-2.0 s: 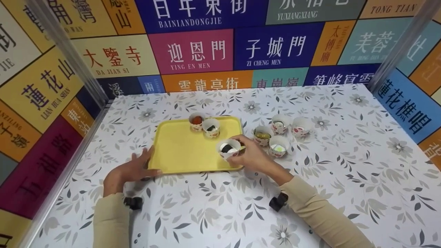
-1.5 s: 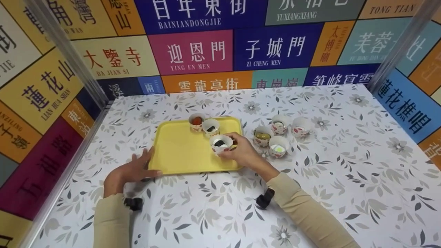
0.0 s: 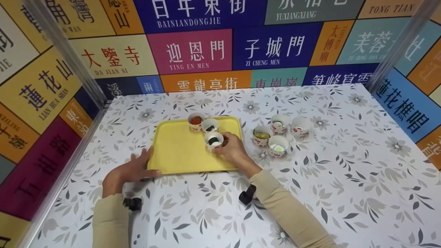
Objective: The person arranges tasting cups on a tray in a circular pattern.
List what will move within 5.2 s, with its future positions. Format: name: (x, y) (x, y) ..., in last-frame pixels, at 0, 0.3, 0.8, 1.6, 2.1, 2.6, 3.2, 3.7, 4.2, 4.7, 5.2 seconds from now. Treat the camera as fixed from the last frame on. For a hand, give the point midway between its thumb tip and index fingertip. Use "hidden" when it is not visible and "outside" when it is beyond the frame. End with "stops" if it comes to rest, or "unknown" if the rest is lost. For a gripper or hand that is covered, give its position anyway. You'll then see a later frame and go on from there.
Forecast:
right hand: (220, 141) (220, 140) (224, 138) (245, 130) (263, 127) (274, 130) (278, 136) (279, 139) (280, 140) (279, 142) (278, 146)

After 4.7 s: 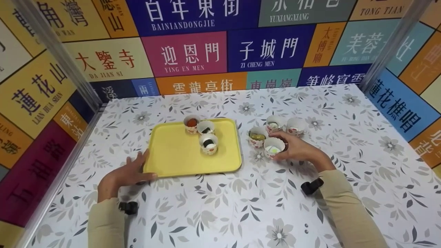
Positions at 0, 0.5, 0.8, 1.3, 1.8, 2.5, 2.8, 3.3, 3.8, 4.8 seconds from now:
paper cup with pale green food: (274, 147) (272, 151) (267, 154) (261, 153) (255, 153) (245, 149) (239, 146) (226, 144) (212, 157) (196, 159)
right hand: (275, 143) (273, 147) (269, 151) (264, 151) (256, 149) (246, 146) (240, 141) (228, 140) (214, 154) (203, 151)

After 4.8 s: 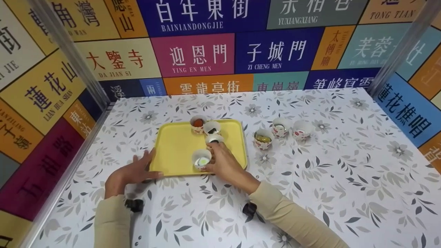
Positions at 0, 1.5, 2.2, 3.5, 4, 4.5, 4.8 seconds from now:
right hand: (210, 151) (229, 138) (253, 124) (263, 130) stops

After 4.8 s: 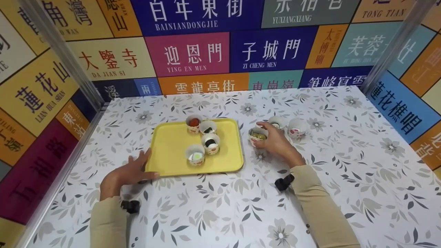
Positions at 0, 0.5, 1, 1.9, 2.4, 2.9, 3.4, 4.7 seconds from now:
paper cup with olive-yellow food: (258, 136) (255, 133) (246, 134) (219, 143) (205, 136) (189, 133) (180, 136) (175, 140)
right hand: (259, 130) (255, 127) (246, 128) (218, 138) (204, 131) (189, 129) (182, 133) (178, 139)

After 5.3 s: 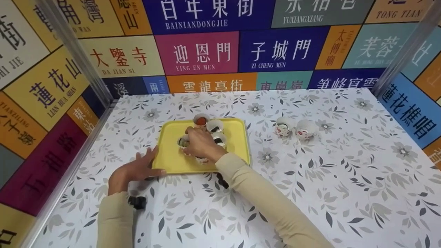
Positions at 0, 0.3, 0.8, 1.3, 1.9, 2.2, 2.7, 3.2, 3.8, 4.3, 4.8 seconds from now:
right hand: (189, 139) (189, 136) (200, 133) (222, 129) (249, 125) (257, 125) (271, 119) (287, 115) (300, 117) (302, 122) (307, 123)

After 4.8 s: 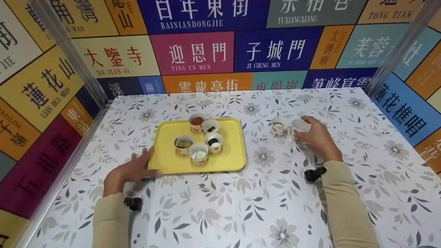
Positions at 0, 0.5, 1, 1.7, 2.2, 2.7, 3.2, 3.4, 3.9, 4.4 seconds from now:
paper cup with red and white food: (300, 128) (302, 127) (302, 124) (296, 115) (266, 123) (242, 134) (223, 132) (213, 130) (192, 122) (184, 120)
right hand: (302, 122) (304, 120) (303, 117) (295, 109) (266, 117) (241, 128) (222, 127) (214, 125) (194, 117) (187, 117)

